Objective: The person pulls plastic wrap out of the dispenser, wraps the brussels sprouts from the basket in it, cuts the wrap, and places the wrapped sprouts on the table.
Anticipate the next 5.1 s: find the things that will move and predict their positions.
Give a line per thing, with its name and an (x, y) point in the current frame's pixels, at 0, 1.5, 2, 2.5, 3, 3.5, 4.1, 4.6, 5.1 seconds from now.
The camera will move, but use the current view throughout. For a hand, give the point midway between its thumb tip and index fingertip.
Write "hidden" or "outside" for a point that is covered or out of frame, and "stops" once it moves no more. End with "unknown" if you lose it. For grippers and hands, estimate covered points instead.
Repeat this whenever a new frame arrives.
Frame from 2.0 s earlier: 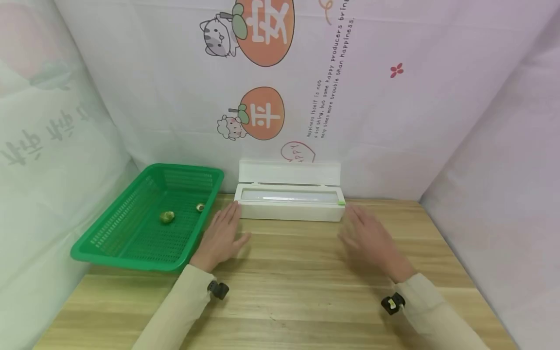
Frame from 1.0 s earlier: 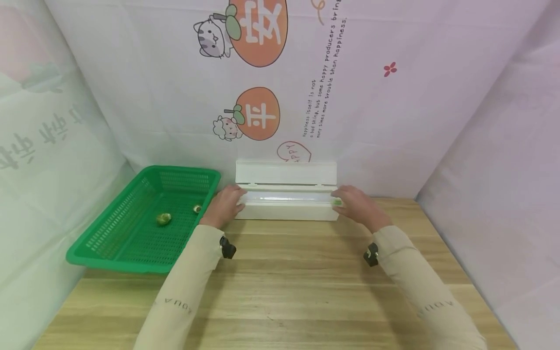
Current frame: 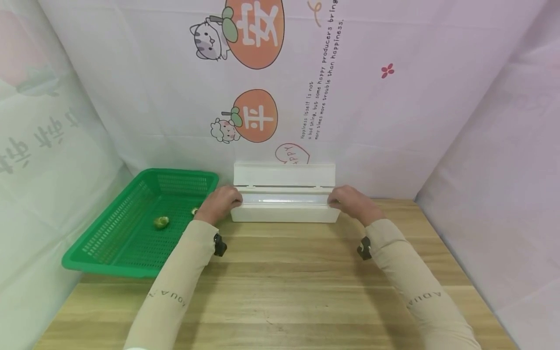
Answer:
left hand: (247, 204) (250, 202) (247, 197) (247, 196) (245, 196) (242, 195) (238, 196) (235, 196) (229, 195)
right hand: (338, 206) (336, 196) (333, 198) (334, 195) (336, 195) (338, 194) (343, 194) (345, 195) (351, 194)

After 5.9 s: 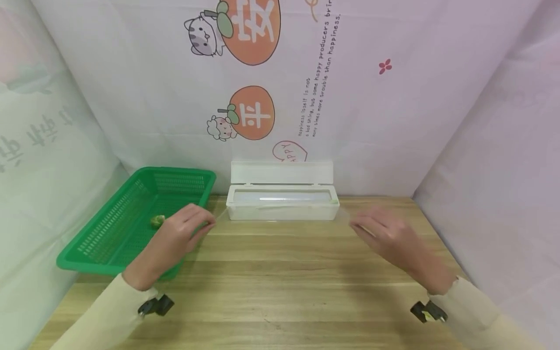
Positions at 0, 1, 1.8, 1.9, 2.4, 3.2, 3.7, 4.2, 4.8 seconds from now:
clear plastic wrap sheet: (283, 210) (281, 240) stops
left hand: (220, 226) (228, 272) (235, 273) (234, 274) (235, 275) (238, 267) (221, 228) (183, 196) (166, 206)
right hand: (357, 224) (345, 271) (337, 277) (338, 277) (339, 277) (335, 271) stops

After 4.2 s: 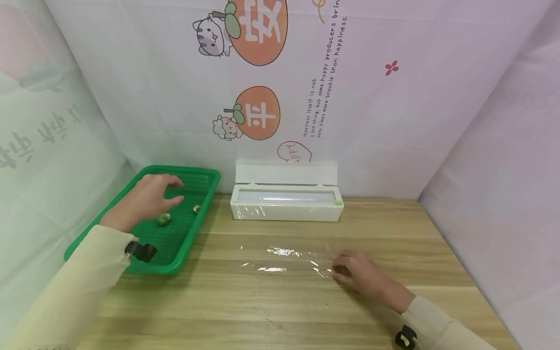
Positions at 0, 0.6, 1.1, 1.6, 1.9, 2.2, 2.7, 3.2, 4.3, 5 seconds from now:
green brussels sprout: (164, 219) (164, 219) (163, 218) (165, 216) (167, 211) (174, 204) (182, 198) (205, 198) (274, 242) (283, 249)
left hand: (189, 194) (171, 204) (171, 215) (172, 216) (176, 211) (183, 207) (191, 201) (213, 202) (282, 247) (293, 252)

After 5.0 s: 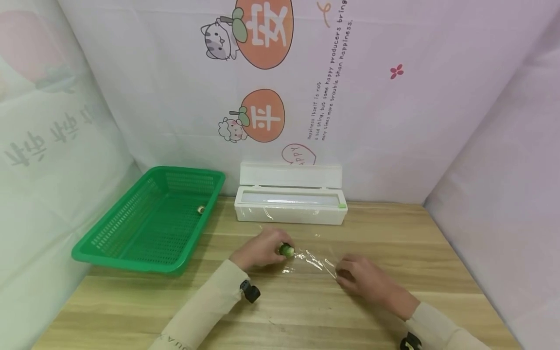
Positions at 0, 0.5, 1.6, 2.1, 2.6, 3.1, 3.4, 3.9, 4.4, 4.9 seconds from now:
left hand: (296, 255) (298, 259) (264, 270) (251, 276) (251, 274) (252, 271) (251, 268) (251, 263) (252, 250) (254, 249)
right hand: (342, 277) (342, 277) (338, 281) (338, 282) (338, 280) (338, 278) (338, 280) (338, 271) (338, 258) (337, 253)

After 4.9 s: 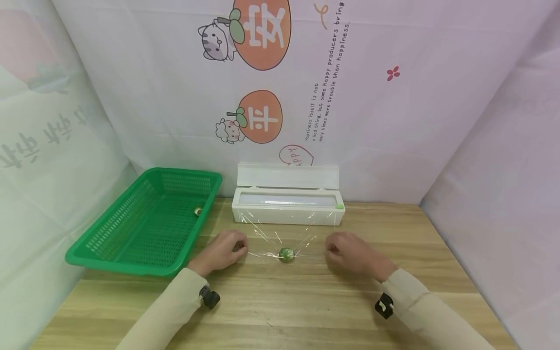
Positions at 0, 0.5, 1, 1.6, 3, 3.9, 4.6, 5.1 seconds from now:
green brussels sprout: (286, 255) (286, 255) (286, 255) (288, 255) (287, 251) (287, 246) (287, 244) (288, 242)
left hand: (251, 251) (253, 248) (254, 243) (291, 261) (293, 252) (292, 246) stops
right hand: (335, 254) (334, 250) (333, 251) (333, 252) (297, 253) (294, 249) stops

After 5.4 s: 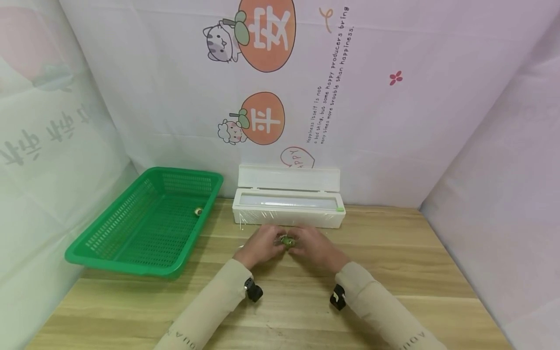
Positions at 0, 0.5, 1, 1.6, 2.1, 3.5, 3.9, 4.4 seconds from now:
clear plastic wrap sheet: (288, 233) (287, 232) (287, 231) (286, 231) (288, 230) (296, 233) (300, 237) (300, 237)
left hand: (292, 242) (292, 242) (292, 239) (291, 236) (294, 234) (295, 229) (306, 220) (330, 212)
right hand: (293, 245) (294, 243) (295, 241) (292, 237) (293, 235) (346, 213) (345, 210) (341, 208)

